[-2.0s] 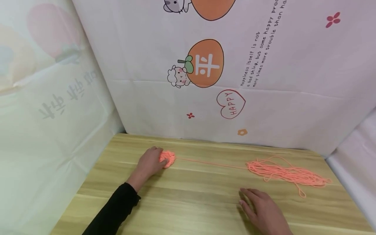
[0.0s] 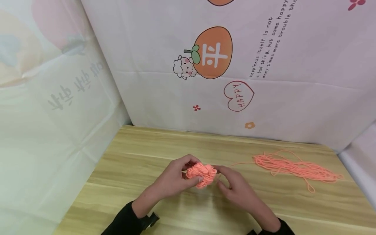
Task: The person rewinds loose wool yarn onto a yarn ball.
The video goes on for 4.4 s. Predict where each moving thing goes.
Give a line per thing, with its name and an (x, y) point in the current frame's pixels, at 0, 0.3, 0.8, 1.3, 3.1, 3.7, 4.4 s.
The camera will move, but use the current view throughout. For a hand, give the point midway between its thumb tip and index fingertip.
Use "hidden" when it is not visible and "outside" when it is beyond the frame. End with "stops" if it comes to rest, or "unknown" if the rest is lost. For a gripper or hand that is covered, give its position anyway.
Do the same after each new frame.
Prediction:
coral yarn ball: (201, 175) (200, 173) (197, 171) (202, 186) (207, 184) (196, 168) (201, 185)
loose coral yarn: (297, 168) (296, 169) (297, 169) (297, 170) (294, 172) (291, 174) (288, 176)
left hand: (205, 173) (204, 171) (202, 169) (210, 184) (207, 181) (198, 165) (207, 181)
right hand: (215, 175) (214, 183) (210, 192) (212, 192) (213, 184) (213, 187) (213, 189)

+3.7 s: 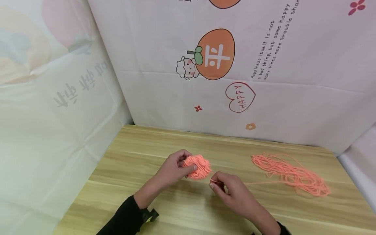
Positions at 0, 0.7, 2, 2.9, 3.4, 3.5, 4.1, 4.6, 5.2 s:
coral yarn ball: (197, 167) (203, 184) (211, 193) (198, 161) (199, 168) (200, 172) (205, 194) (209, 197) (211, 192)
loose coral yarn: (291, 174) (288, 177) (285, 177) (278, 177) stops
left hand: (199, 164) (208, 181) (212, 190) (199, 160) (201, 166) (202, 168) (209, 190) (211, 193) (209, 186)

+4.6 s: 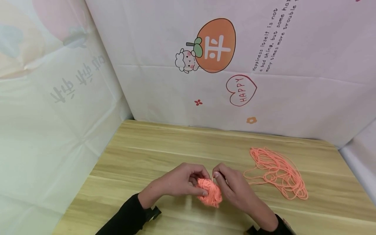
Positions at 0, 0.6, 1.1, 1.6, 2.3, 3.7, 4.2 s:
coral yarn ball: (210, 193) (211, 187) (207, 168) (200, 159) (203, 174) (215, 189) (212, 175)
left hand: (212, 188) (210, 182) (204, 166) (199, 160) (206, 171) (213, 185) (210, 174)

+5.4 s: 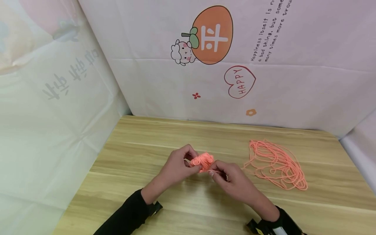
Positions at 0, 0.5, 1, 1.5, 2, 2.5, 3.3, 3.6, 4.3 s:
coral yarn ball: (202, 162) (205, 176) (211, 183) (212, 173) (206, 159) (201, 153) (205, 171) (208, 178) (212, 180)
left hand: (202, 164) (206, 174) (209, 179) (209, 171) (203, 158) (202, 154) (209, 171) (211, 177) (211, 179)

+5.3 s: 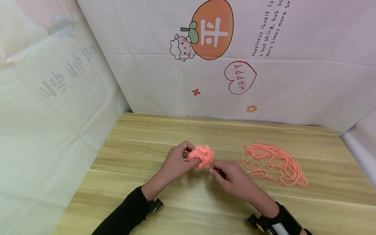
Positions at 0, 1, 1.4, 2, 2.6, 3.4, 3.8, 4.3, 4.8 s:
coral yarn ball: (201, 156) (206, 175) (211, 183) (213, 177) (203, 156) (203, 166) (206, 176) (211, 184) (211, 174)
left hand: (201, 157) (208, 175) (209, 181) (212, 176) (203, 157) (206, 165) (209, 175) (211, 181) (210, 173)
right hand: (213, 173) (215, 172) (217, 169) (221, 164) (216, 168) (215, 171) (216, 169) (217, 168) (219, 165)

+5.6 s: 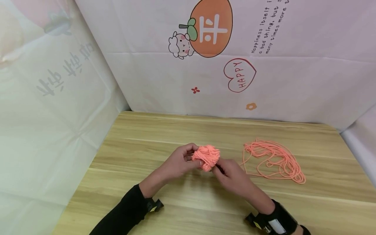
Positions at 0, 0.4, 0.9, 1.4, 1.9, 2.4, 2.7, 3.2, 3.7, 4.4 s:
coral yarn ball: (207, 157) (202, 151) (203, 157) (206, 172) (210, 178) (211, 173) (209, 160) (204, 152) (204, 156) (205, 171)
loose coral yarn: (274, 160) (275, 160) (274, 160) (275, 161) (275, 161) (275, 162) (273, 162) (268, 164) (266, 165) (264, 165)
left hand: (206, 159) (202, 154) (203, 159) (207, 172) (209, 176) (211, 172) (208, 163) (204, 157) (204, 160) (207, 171)
right hand: (213, 167) (214, 169) (214, 170) (217, 168) (218, 166) (218, 167) (217, 166) (212, 173) (212, 174) (216, 169)

